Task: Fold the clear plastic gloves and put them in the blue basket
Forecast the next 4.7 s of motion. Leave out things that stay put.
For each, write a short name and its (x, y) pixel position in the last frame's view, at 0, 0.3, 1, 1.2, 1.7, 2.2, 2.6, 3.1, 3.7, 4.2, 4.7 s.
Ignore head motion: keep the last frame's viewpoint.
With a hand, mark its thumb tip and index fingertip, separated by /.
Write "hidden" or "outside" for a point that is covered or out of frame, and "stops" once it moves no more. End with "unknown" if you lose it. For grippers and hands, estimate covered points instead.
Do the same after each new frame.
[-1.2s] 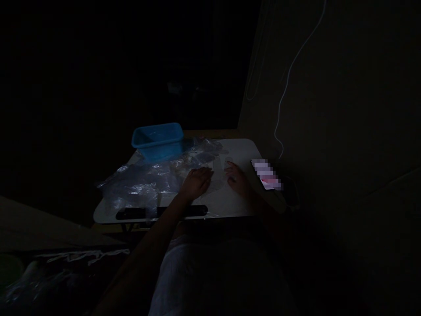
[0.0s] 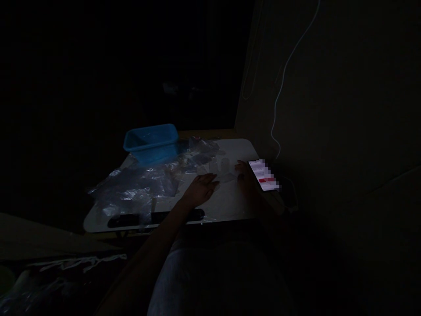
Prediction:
right hand: (240, 177)/(236, 161) (238, 180)/(232, 165) (237, 179)/(230, 168) (240, 181)/(232, 172) (239, 184)/(233, 170) (238, 183)/(233, 172) (241, 180)/(237, 173) (240, 183)/(234, 174) (240, 182)/(234, 174) (241, 204)/(235, 196) (241, 220)/(236, 206)

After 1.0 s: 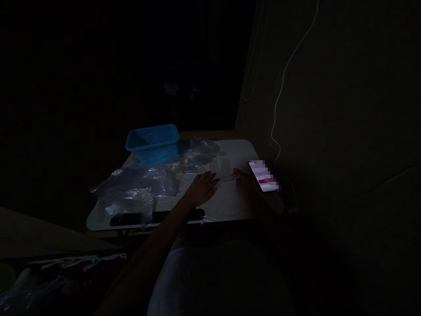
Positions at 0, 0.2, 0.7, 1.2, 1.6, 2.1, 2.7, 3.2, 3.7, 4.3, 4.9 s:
clear plastic glove: (220, 185) (221, 186) (221, 186) (221, 186) (221, 186) (222, 187) (222, 187) (221, 190) (222, 190) (225, 193) (224, 194)
right hand: (237, 180)/(230, 169) (240, 182)/(232, 172) (239, 184)/(233, 170) (238, 183)/(234, 173) (241, 181)/(238, 174) (240, 183)/(234, 175) (240, 183)/(235, 175) (241, 204)/(235, 196) (241, 220)/(236, 206) (249, 211)/(242, 210) (245, 204)/(241, 205)

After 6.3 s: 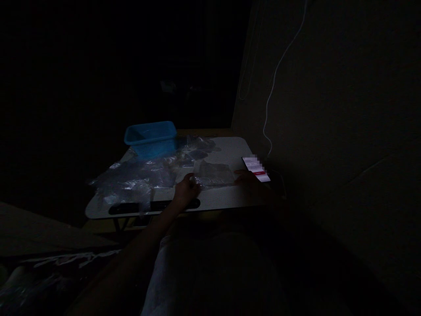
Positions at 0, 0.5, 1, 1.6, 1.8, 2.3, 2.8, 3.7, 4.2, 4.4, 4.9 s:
clear plastic glove: (215, 176) (211, 177) stops
left hand: (197, 185)/(194, 175) (196, 187)/(190, 175) (200, 189)/(201, 182) (216, 196)/(209, 181) (216, 192)/(207, 177) (218, 199)/(202, 182) (217, 201)/(202, 182) unknown
right hand: (237, 181)/(233, 175) (230, 179)/(227, 171) (229, 179)/(225, 173) (230, 180)/(225, 175) (230, 180)/(225, 175) (224, 182)/(217, 175) (215, 200)/(211, 189) (210, 184)/(208, 174) (217, 182)/(216, 171) (217, 182)/(216, 172) unknown

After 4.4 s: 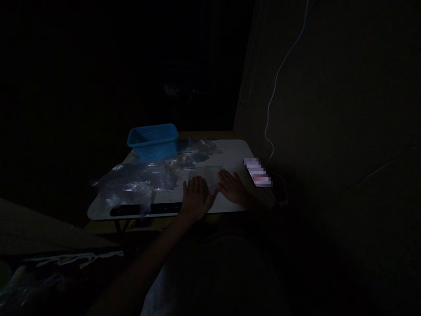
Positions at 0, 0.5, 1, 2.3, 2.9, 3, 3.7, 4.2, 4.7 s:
left hand: (214, 192)/(204, 179) (204, 181)/(199, 172) unknown

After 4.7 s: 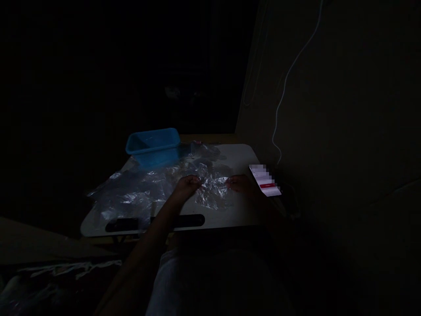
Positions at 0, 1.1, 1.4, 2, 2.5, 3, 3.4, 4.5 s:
left hand: (203, 183)/(198, 183) (197, 188)/(197, 190) (198, 187)/(197, 189) (195, 188)/(199, 190) (197, 185)/(200, 186) (203, 193)/(206, 183) (202, 200)/(204, 190) (202, 204)/(199, 190)
right hand: (227, 185)/(227, 187) (230, 185)/(229, 185) (231, 185)/(230, 185) (233, 184)/(231, 186) (233, 185)/(230, 186) (231, 184)/(228, 182) (231, 184)/(227, 181) (229, 185)/(222, 178)

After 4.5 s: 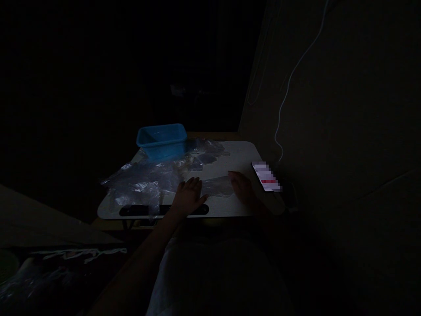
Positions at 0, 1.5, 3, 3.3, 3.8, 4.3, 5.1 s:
clear plastic glove: (214, 186) (210, 186) (216, 186) (214, 186) (217, 185) (219, 184) (217, 175)
right hand: (231, 179)/(225, 172) (220, 186)/(219, 177) (232, 180)/(229, 169) (225, 183)/(223, 179) (226, 179)/(226, 179) (227, 177)/(226, 176) (224, 172)/(223, 163)

